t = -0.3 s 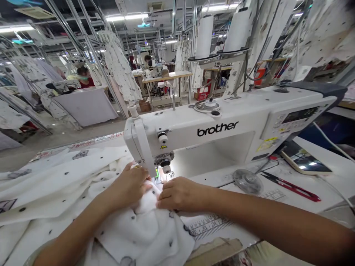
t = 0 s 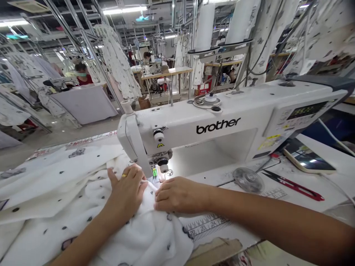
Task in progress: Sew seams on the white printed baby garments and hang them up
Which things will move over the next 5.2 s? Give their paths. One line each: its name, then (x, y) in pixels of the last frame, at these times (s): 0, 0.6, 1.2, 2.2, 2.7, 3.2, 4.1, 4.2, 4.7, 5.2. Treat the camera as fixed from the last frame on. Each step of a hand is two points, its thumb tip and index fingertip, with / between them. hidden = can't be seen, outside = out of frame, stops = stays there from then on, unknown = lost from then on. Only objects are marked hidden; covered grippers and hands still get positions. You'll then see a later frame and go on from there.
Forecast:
white printed baby garment: (105, 201) (101, 197) (103, 198) (101, 195) (109, 179) (102, 184) (101, 196) stops
left hand: (142, 181)/(143, 183) (142, 197)/(137, 201) (146, 187)/(145, 192) (146, 175)/(146, 180) unknown
right hand: (160, 205)/(163, 208) (160, 209)/(164, 213) (160, 218)/(163, 217) (160, 200)/(162, 204) (159, 189)/(156, 192) (164, 196)/(159, 193) (161, 233)/(170, 213) (158, 205)/(163, 196) (159, 196)/(167, 193) (160, 195)/(164, 190)

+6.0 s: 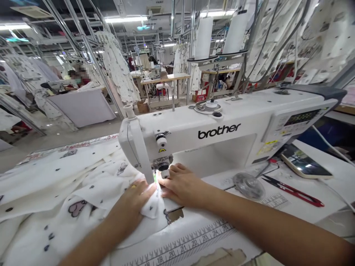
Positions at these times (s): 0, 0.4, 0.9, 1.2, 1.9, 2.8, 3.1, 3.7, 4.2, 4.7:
white printed baby garment: (92, 199) (92, 197) (89, 198) (88, 199) (87, 200) (85, 198) (84, 199) stops
left hand: (141, 198)/(158, 187) (150, 199)/(158, 190) (148, 198)/(159, 187) (154, 207)/(160, 210) (149, 210)/(160, 201) (145, 195)/(158, 188) (145, 195)/(157, 190) (142, 199)/(156, 189) (144, 191)/(155, 183) (143, 185)/(155, 183)
right hand: (161, 194)/(162, 185) (165, 225)/(168, 214) (162, 223)/(165, 210) (165, 227)/(163, 216) (162, 207)/(159, 198) (160, 197)/(161, 195) (160, 196)/(160, 194) (163, 194)/(161, 196) (162, 189)/(165, 194) (160, 191)/(160, 189)

